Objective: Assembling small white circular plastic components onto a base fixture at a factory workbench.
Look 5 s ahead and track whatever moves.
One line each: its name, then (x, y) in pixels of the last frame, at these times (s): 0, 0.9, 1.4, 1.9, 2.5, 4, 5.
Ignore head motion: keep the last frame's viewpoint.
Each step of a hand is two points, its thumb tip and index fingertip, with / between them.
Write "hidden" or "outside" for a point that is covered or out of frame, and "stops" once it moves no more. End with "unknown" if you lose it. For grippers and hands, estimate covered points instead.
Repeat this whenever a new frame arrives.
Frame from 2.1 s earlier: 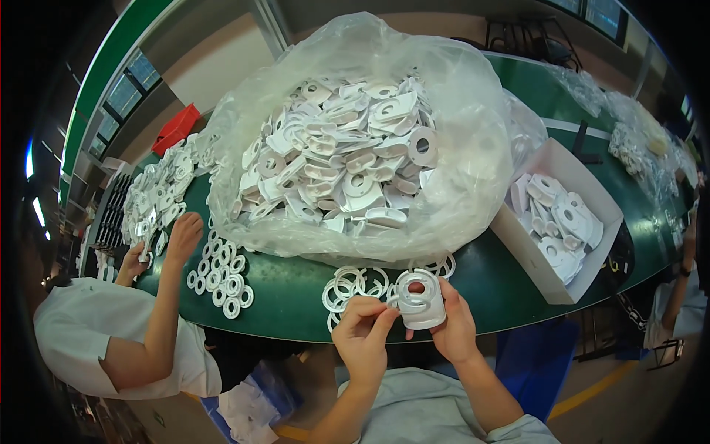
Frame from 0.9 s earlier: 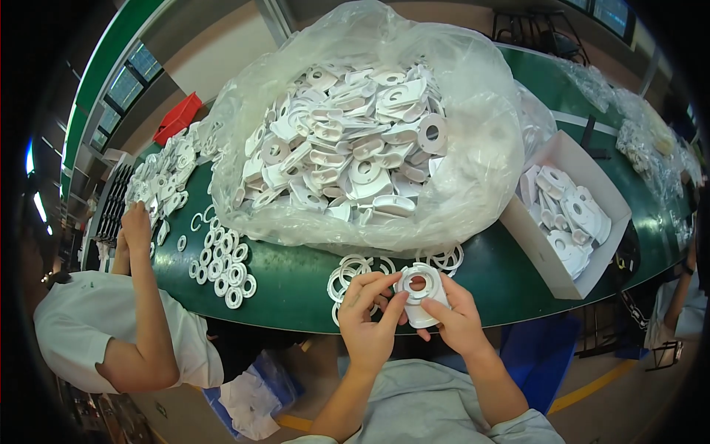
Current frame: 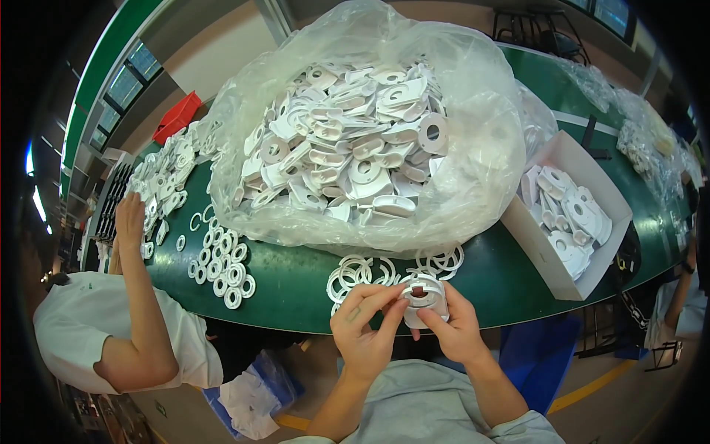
white plastic base plate: (425, 302) (422, 305) (423, 310) (420, 316) (414, 310) hidden hidden
thin white split ring: (420, 292) (417, 293) (420, 299) (422, 300) (409, 303) hidden hidden
white plastic base plate: hidden hidden hidden hidden hidden (377, 173) (391, 208)
white plastic washer ring: hidden hidden hidden hidden hidden (296, 249) (339, 231)
left hand: (403, 301)/(398, 284) (399, 299)/(396, 280) (399, 302)/(398, 292) (409, 304)/(417, 288) (412, 306)/(411, 279) (300, 261)/(294, 253) (338, 252)/(332, 237)
right hand: (419, 313)/(413, 290) (420, 312)/(411, 290) (424, 306)/(413, 301) (421, 302)/(406, 308) (430, 286)/(409, 302) (375, 204)/(380, 191) (425, 215)/(411, 203)

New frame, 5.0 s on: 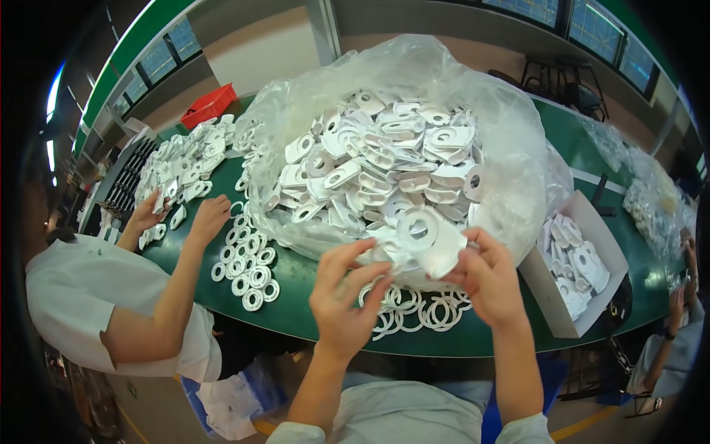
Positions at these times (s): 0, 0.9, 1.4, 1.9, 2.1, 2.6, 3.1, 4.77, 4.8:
white plastic base plate: (430, 240) (448, 353) (449, 351) (443, 342) (443, 340) (439, 339) (432, 338) (435, 349) (436, 349)
white plastic washer ring: (385, 254) (443, 343) (448, 342) (441, 331) (441, 330) (437, 329) (429, 328) (431, 342) (432, 342)
thin white split ring: hidden hidden hidden (393, 285) (395, 278) (386, 275) (404, 301) (430, 337) (431, 337)
left hand: (379, 272)/(379, 258) (428, 366)/(447, 350) (389, 294)/(393, 285) (384, 277)/(392, 267) (392, 274)/(404, 265) (385, 263)/(398, 253) (410, 288)/(413, 279) (413, 344)/(418, 327) (413, 344)/(419, 328)
right hand: (460, 250)/(449, 239) (445, 346)/(439, 334) (450, 346)/(444, 338) (449, 334)/(436, 327) (448, 334)/(435, 324) (444, 337)/(432, 322) (438, 348)/(425, 319) (428, 356)/(428, 329) (429, 355)/(428, 329)

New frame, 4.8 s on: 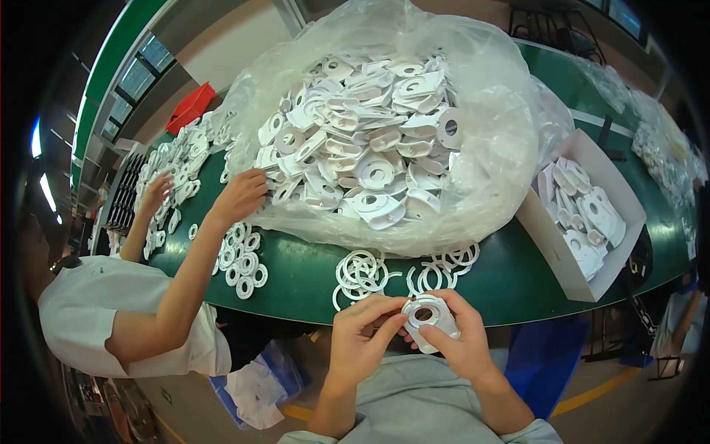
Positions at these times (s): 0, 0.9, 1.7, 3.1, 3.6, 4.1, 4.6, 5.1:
white plastic base plate: hidden hidden hidden (410, 312) (397, 318) (404, 315) (432, 299) (434, 296)
white plastic washer ring: hidden hidden hidden hidden (272, 266) (398, 303) (427, 289) (428, 285)
thin white split ring: hidden hidden hidden hidden hidden hidden (355, 275) (365, 246)
left hand: (403, 317)/(407, 299) (412, 322)/(415, 304) (400, 319)/(408, 288) (287, 297)/(288, 288) (280, 286)/(275, 279) (375, 335)/(393, 312) (358, 292)/(368, 278) (353, 255)/(351, 246)
right hand: (421, 329)/(420, 300) (423, 317)/(415, 317) (428, 324)/(413, 299) (412, 317)/(397, 309) (403, 323)/(384, 310) (406, 323)/(394, 309) (434, 299)/(420, 295) (438, 291)/(422, 288)

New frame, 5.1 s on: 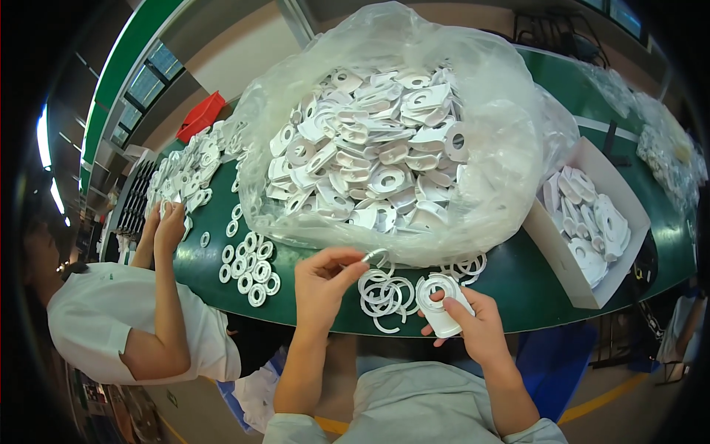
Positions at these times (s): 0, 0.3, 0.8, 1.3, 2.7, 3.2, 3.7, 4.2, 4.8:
white plastic base plate: (443, 305) (439, 307) (431, 313) (431, 317) (447, 328) (444, 333) (436, 329) (427, 341) (591, 222)
white plastic washer ring: (437, 294) (436, 295) (428, 300) (428, 305) (442, 321) (437, 321) (432, 320) (421, 334) hidden
thin white split ring: (375, 256) (405, 279) (425, 299) (426, 303) (441, 317) (444, 323) (432, 318) (421, 331) hidden
left hand: (364, 266)/(362, 257) (392, 294)/(395, 282) (408, 332)/(434, 316) (405, 335)/(431, 323) (419, 326)/(422, 312) (427, 330)/(431, 309) (433, 332)/(429, 297) (436, 331)/(423, 327) (361, 169)/(358, 163)
right hand: (446, 300)/(431, 298) (452, 295)/(429, 296) (456, 293)/(423, 304) (450, 305)/(424, 310) (456, 327)/(435, 323) (443, 323)/(431, 325) (463, 304)/(432, 320) (440, 334)/(425, 340) (608, 233)/(616, 209)

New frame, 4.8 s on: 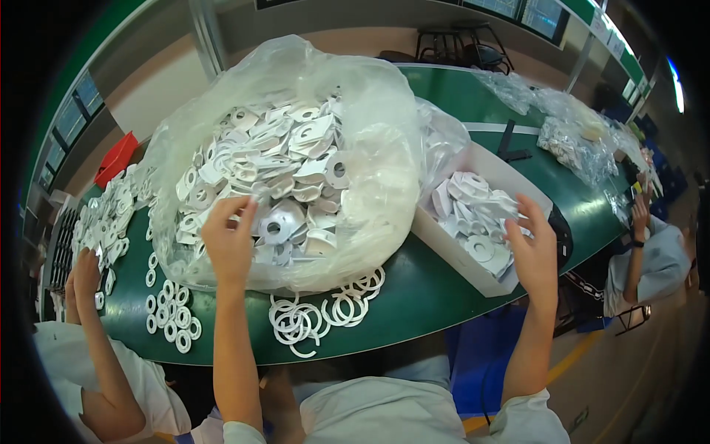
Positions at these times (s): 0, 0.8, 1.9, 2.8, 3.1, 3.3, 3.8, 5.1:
white plastic base plate: (488, 218) (450, 216) stops
white plastic base plate: (255, 208) (359, 342) (351, 338) (363, 323) (362, 322) (361, 322) (360, 322) (355, 328)
white plastic washer ring: hidden (181, 345) (344, 326) (359, 312) (357, 311) (356, 311) (356, 311) (346, 318)
thin white split ring: hidden hidden hidden (288, 296) (300, 304) (304, 301) (293, 293) (344, 315)
left hand: (253, 208)/(251, 203) (209, 338)/(202, 333) (314, 358)/(320, 342) (279, 301)/(277, 293) (281, 307)/(281, 296) (279, 308)/(280, 300) (276, 302)/(274, 292) (331, 350)/(349, 328)
right hand: (506, 223)/(513, 199) (357, 334)/(346, 322) (351, 336)/(338, 310) (365, 316)/(352, 298) unknown

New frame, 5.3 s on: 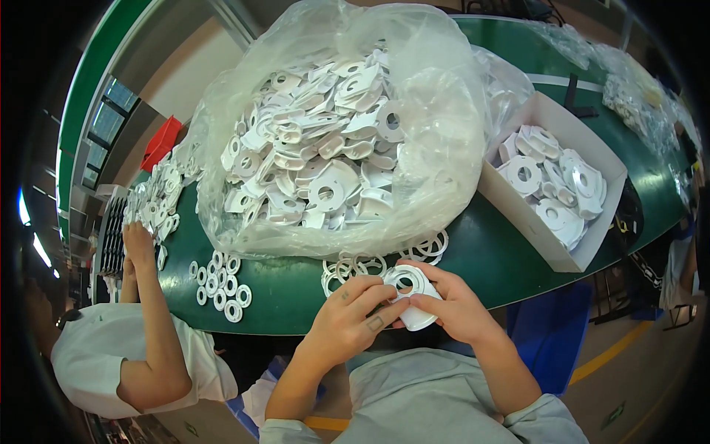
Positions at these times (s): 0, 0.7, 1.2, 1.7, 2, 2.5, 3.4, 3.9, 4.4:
white plastic base plate: (413, 297) (415, 304) (417, 305) (411, 310) (411, 317) (414, 301) (577, 181) hidden hidden
white plastic washer ring: (405, 285) (407, 294) (413, 297) (411, 294) (410, 293) (407, 291) (571, 171) hidden hidden
thin white split ring: (404, 282) (406, 291) (411, 294) (407, 297) (408, 299) (406, 288) (571, 168) hidden hidden
white plastic base plate: (332, 188) (332, 188) (332, 188) (332, 188) (332, 188) (332, 188) (330, 186) (297, 237) (374, 330)
left hand: (386, 318)/(405, 299) (387, 300)/(387, 281) (390, 302)/(392, 287) (388, 305)/(389, 289) (395, 304)/(398, 294) (393, 308)/(394, 271) (323, 214)/(332, 191) (314, 245)/(305, 230) (260, 301)/(251, 295)
right hand: (413, 296)/(398, 267) (415, 316)/(410, 253) (413, 310)/(403, 282) (411, 298)/(403, 305) (407, 301)/(404, 315) (424, 282)/(399, 286) (582, 198)/(586, 165) (425, 292)/(433, 225) (385, 332)/(372, 306)

